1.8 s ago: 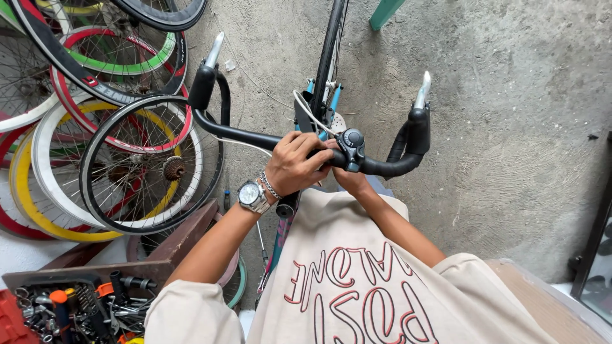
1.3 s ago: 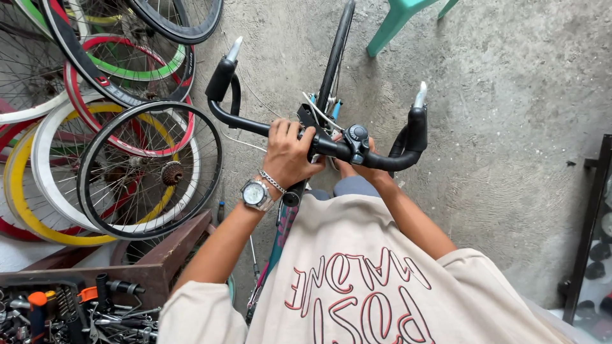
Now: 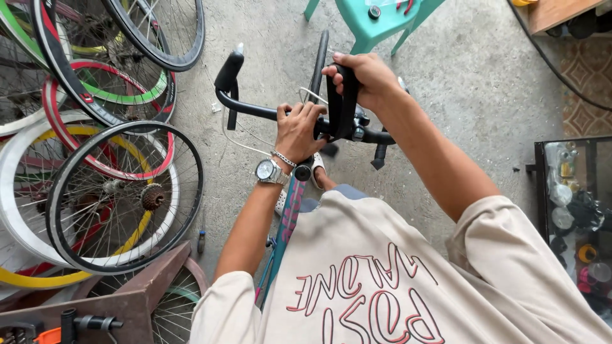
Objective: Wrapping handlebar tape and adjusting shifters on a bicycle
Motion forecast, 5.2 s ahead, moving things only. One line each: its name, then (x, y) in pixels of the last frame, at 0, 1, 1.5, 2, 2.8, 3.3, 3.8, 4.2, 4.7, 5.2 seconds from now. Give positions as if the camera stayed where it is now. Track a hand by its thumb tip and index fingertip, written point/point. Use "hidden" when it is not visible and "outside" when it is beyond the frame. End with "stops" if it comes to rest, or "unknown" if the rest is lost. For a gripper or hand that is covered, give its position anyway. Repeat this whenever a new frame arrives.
black handlebar tape strip: (342, 100) (336, 70) (314, 63) (307, 88) (299, 102) (331, 140) (339, 146) (344, 150) (345, 133) (351, 124)
left hand: (327, 136)/(324, 116) (327, 143)/(338, 118) (325, 140)/(340, 115) (326, 134)/(340, 112) (316, 142)/(319, 115) (328, 141)/(337, 118) (322, 133)/(330, 119) (329, 144)/(327, 118) (328, 138)/(322, 124) (327, 132)/(326, 114)
right hand: (334, 58)/(329, 68) (343, 165)/(341, 171) (322, 138)/(326, 120) (327, 129)/(329, 123) (321, 139)/(315, 136) (329, 151)/(322, 154) (339, 129)/(333, 139) (335, 125)/(332, 132) (338, 112)/(335, 113) (357, 97)/(345, 114)

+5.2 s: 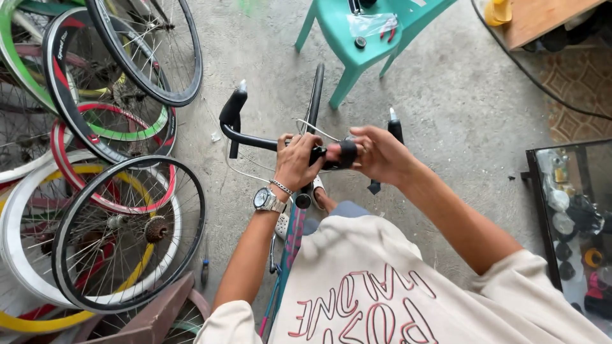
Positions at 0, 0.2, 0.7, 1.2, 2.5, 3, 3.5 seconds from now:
teal and pink bicycle: (303, 200) (304, 199) (315, 189) (319, 204) (308, 197) (313, 191) (312, 199)
black handlebar tape strip: (346, 153) (421, 140) (335, 104) (362, 134) (350, 118) (349, 104) (348, 91)
left hand: (324, 159)/(322, 143) (327, 157)/(325, 142) (333, 155)/(315, 135) (334, 154)/(309, 126) (330, 149)/(328, 145) (332, 143)/(337, 136) (331, 150)/(333, 144)
right hand: (350, 128)/(340, 144) (450, 129)/(429, 159) (360, 133)/(349, 126) (335, 148)/(332, 143) (340, 158)/(348, 135) (341, 154)/(343, 134) (344, 153)/(346, 134)

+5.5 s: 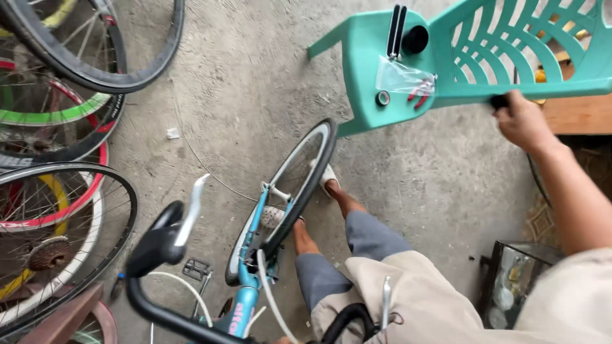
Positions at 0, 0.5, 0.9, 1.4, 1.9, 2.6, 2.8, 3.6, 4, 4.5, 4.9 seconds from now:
teal and pink bicycle: hidden hidden hidden (234, 330) outside outside outside outside outside outside outside
black handlebar tape strip: (499, 102) (425, 43) stops
small roll of black electrical tape: (382, 97) (382, 97) (385, 104) (376, 178) (305, 342) outside outside outside outside (287, 337) (285, 337)
right hand: (501, 109)/(503, 104) (429, 80)/(422, 66) (390, 109)/(391, 105) (403, 178)/(389, 177) outside outside outside outside outside outside outside

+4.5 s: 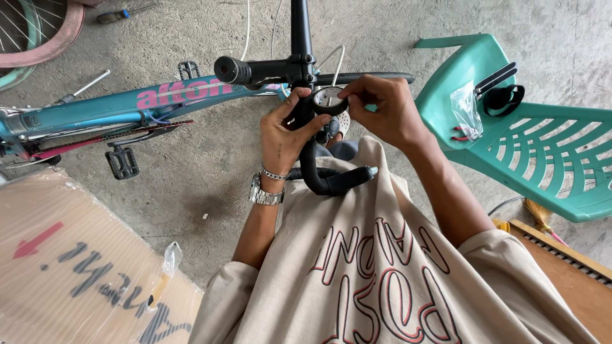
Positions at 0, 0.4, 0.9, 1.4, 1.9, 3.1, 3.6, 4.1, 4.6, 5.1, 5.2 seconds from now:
teal and pink bicycle: (237, 88) (239, 85) (243, 89) (255, 101) (255, 102) (245, 97) stops
left hand: (329, 115)/(308, 87) (326, 112)/(311, 89) (330, 115)/(314, 91) (316, 116)/(307, 104) (325, 116)/(316, 107) (336, 117)/(318, 93) (331, 109)/(319, 94) (333, 112)/(322, 100) (335, 109)/(324, 99) (329, 109)/(318, 98) (329, 110)/(317, 97)
right hand: (350, 100)/(342, 94) (348, 93)/(335, 94) (346, 107)/(333, 105) (333, 116)/(341, 120) (330, 116)/(344, 121) (345, 78)/(347, 97) (355, 86)/(357, 78) (350, 87)/(353, 85) (338, 88)/(349, 86) (359, 89)/(356, 89) (360, 88)/(353, 80)

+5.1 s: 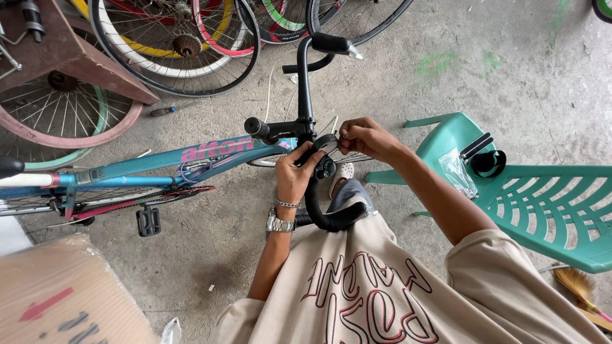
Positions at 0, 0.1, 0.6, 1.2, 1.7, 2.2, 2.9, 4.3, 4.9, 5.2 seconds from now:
small roll of black electrical tape: (325, 143) (326, 143) (326, 144) (325, 146) (326, 144) (326, 142) (334, 124) (332, 127) stops
left hand: (323, 152)/(315, 146) (324, 154)/(314, 146) (325, 155)/(316, 146) (324, 155)/(316, 147) (324, 154)/(315, 147) (325, 152)/(316, 146) (312, 154)/(317, 147) (311, 150)/(304, 142) stops
right hand: (345, 137)/(343, 138) (345, 135)/(340, 131) (337, 139)/(336, 136) (338, 141)/(339, 141) (350, 146)/(339, 123) (335, 148)/(332, 145) (318, 137)/(332, 127) (313, 137)/(316, 143) (321, 139)/(326, 144) (321, 139)/(329, 143)

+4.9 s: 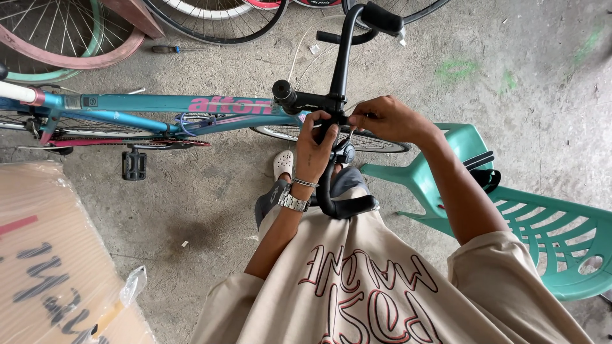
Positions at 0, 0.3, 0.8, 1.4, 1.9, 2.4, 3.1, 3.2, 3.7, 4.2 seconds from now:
small roll of black electrical tape: (368, 117) (364, 114) (362, 111) (362, 112) (370, 115) (368, 117) (359, 106) (358, 107) (359, 111) (358, 114)
right hand: (350, 120)/(353, 127) (350, 120)/(356, 125) (345, 116)/(351, 124) (345, 118)/(351, 124) (350, 118)/(358, 125) (352, 125)/(365, 131) (347, 119)/(355, 113) (346, 121)/(351, 115) (342, 121)/(343, 117) (345, 121)/(344, 121)

